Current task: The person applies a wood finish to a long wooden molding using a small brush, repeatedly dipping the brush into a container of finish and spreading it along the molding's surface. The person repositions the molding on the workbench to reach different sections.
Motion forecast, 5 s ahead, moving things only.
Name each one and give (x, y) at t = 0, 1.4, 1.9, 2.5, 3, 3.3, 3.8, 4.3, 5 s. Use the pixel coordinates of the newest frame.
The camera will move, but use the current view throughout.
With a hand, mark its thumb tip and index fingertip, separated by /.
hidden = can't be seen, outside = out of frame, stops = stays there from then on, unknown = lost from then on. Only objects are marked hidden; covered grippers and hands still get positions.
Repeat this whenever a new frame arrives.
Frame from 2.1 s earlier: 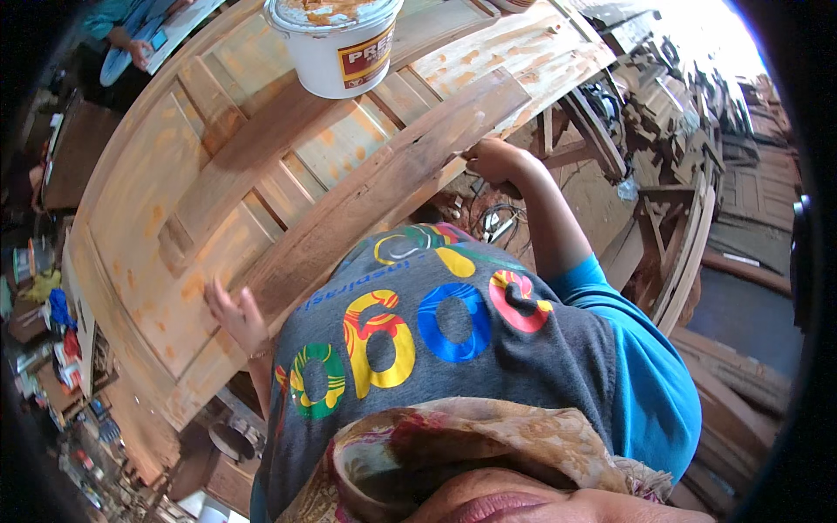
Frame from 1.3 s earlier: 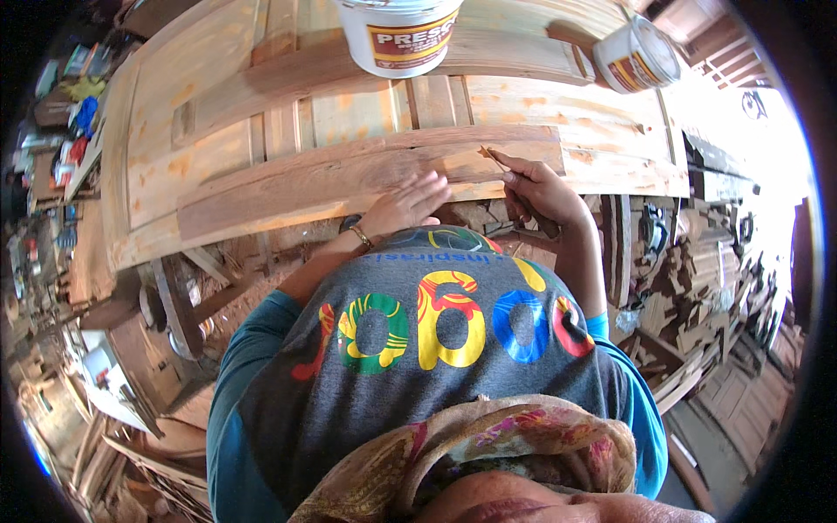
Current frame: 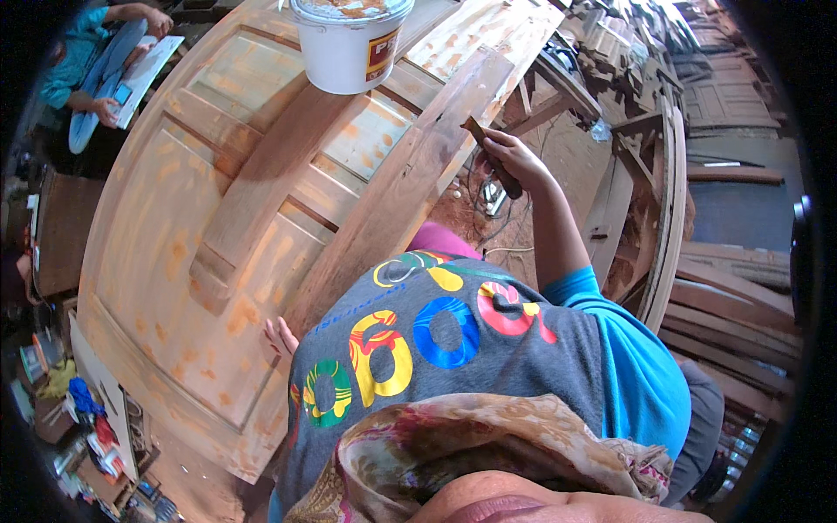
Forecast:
small putty knife applicator: (487, 146) (469, 121) (462, 152) (436, 201) (449, 140) (435, 166) (447, 163) (438, 172) (462, 127)
right hand: (483, 140)/(471, 133) (483, 132)/(469, 129) (474, 160)/(469, 154) (439, 198)/(436, 192) (457, 161)/(453, 158) (441, 184)/(443, 184) (444, 171)/(448, 175) (445, 173)/(440, 167) (462, 130)/(453, 123)

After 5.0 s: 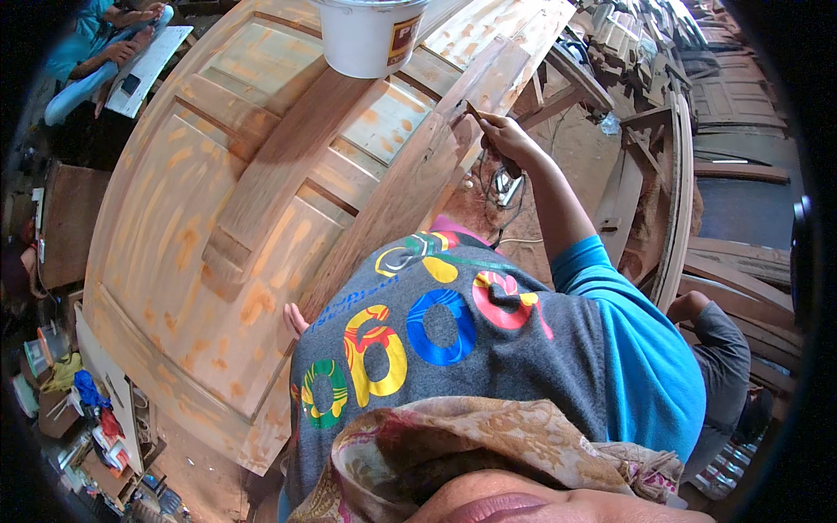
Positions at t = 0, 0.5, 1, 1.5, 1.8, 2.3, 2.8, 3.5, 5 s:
long wooden molding plank: (413, 170) (405, 165) (400, 155) (407, 149) (414, 140) (411, 152) (425, 139) stops
small putty knife applicator: (477, 118) (476, 125) (496, 74) (511, 45) (535, 58) (434, 99) (430, 104) (470, 114) (467, 113)
left hand: (318, 314)/(299, 300) (317, 313)/(278, 304) (281, 297)/(277, 325) (256, 328)/(260, 335) (248, 327)/(248, 326) (250, 325)/(245, 326) (419, 154)/(367, 120) (420, 162)/(394, 137) (420, 154)/(393, 128)
right hand: (478, 121)/(468, 113) (481, 127)/(476, 125) (502, 91)/(493, 84) (506, 55)/(508, 54) (523, 67)/(525, 59) (455, 110)/(444, 96) (447, 119)/(438, 99) (476, 125)/(470, 114) (477, 132)/(467, 110)

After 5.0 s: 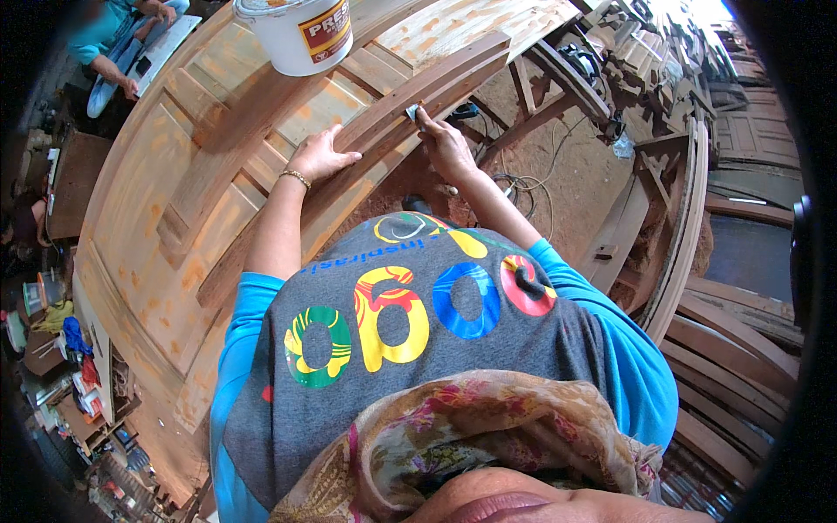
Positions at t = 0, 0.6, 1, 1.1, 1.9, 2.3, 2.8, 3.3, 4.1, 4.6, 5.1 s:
long wooden molding plank: (362, 144) (361, 139) (363, 142) (363, 138) (356, 130) (360, 135) (358, 136) (348, 131) stops
small putty knife applicator: (416, 115) (426, 106) (432, 111) (432, 106) (418, 97) (388, 135) (419, 105) (403, 111) (394, 114) (383, 116) (374, 117)
left hand: (357, 157)/(339, 128) (357, 158)/(337, 126) (356, 162)/(337, 132) (356, 158)/(338, 128) (355, 148)/(338, 120) (358, 152)/(341, 124) (357, 154)/(336, 123) (345, 140)/(337, 122) (341, 135)/(333, 122) stops
right hand: (425, 136)/(417, 111) (443, 124)/(427, 104) (442, 122)/(427, 111) (445, 118)/(434, 113) (429, 114)/(421, 93) (410, 142)/(396, 124) (428, 117)/(419, 98) (413, 134)/(404, 110) (408, 132)/(394, 108) (405, 137)/(387, 111) (394, 140)/(374, 111)

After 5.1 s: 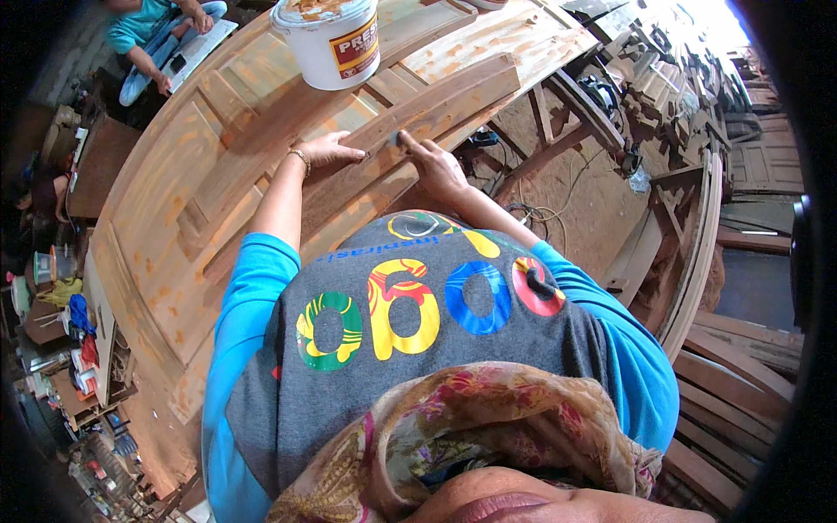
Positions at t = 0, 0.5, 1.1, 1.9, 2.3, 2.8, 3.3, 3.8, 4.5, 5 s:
long wooden molding plank: (366, 150) (366, 147) (367, 147) (357, 152) (357, 152) (357, 154) (356, 153) (358, 153) (353, 164) (367, 160)
small putty knife applicator: (398, 140) (406, 134) (414, 135) (394, 144) (397, 152) (397, 143) (383, 146) (448, 110) (404, 149) (442, 154)
left hand: (364, 155)/(358, 141) (362, 155)/(349, 138) (361, 156)/(350, 139) (365, 154)/(352, 136) (364, 154)/(350, 135) (364, 156)/(348, 131) (363, 157)/(347, 131) (361, 156)/(343, 134) (380, 160)/(352, 140) (384, 176)/(359, 148)
right hand: (415, 165)/(398, 135) (424, 156)/(411, 130) (428, 155)/(413, 128) (408, 164)/(398, 140) (410, 172)/(397, 144) (411, 162)/(400, 137) (418, 157)/(388, 139) (464, 122)/(448, 106) (423, 169)/(408, 149) (452, 165)/(442, 143)

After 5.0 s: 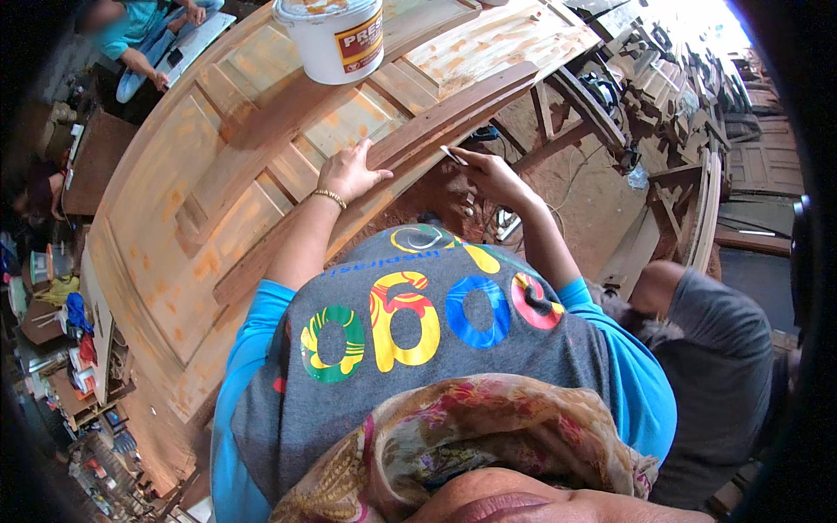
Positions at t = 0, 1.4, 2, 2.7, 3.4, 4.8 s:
long wooden molding plank: (377, 162) (329, 136) (322, 177) (322, 177) (346, 142) (343, 134)
small putty knife applicator: (452, 156) (492, 134) outside outside (448, 155) (442, 55)
left hand: (392, 176)/(367, 148) (334, 156)/(306, 123) (334, 28)/(278, 9) (378, 13)/outside (348, 168)/(303, 142) (319, 166)/(279, 148)
right hand: (463, 167)/(452, 144) (493, 156)/(494, 124) outside outside (453, 165)/(442, 145) (438, 74)/(444, 52)

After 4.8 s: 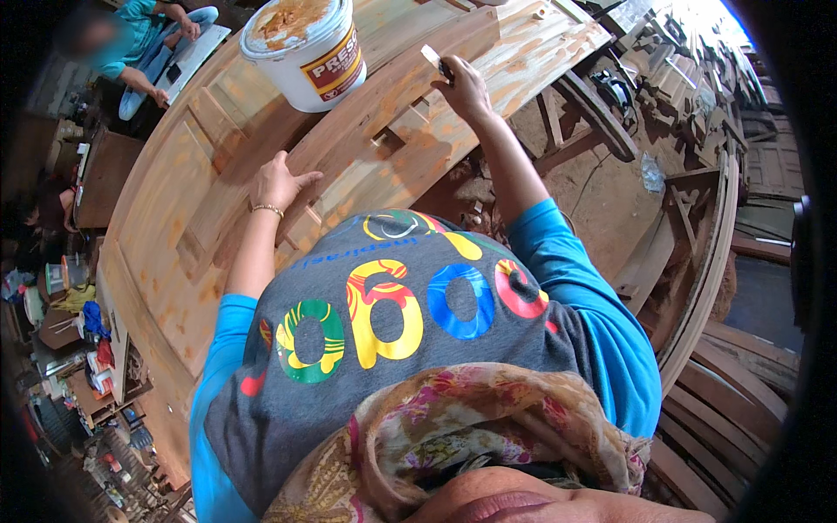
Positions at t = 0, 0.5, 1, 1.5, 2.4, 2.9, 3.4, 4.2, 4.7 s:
long wooden molding plank: (335, 140) (337, 140) (369, 167) (354, 175) (359, 158) (357, 166) (355, 163) (352, 159) (360, 156)
small putty knife applicator: (437, 61) (392, 61) (429, 84) (406, 169) (403, 147) (395, 156) (407, 143) (372, 46) hidden
left hand: (321, 174)/(284, 158) (317, 177)/(284, 179) (340, 213)/(310, 211) (340, 192)/(308, 191) (344, 169)/(317, 176) (347, 172)/(317, 183) (346, 169)/(317, 177) (349, 169)/(323, 178) (374, 161)/(345, 173)
right hand: (434, 81)/(439, 58) (415, 68)/(398, 54) (445, 101)/(435, 84) (420, 187)/(410, 163) (417, 165)/(408, 140) (412, 172)/(396, 151) (420, 163)/(410, 140) (389, 62)/(371, 51) outside

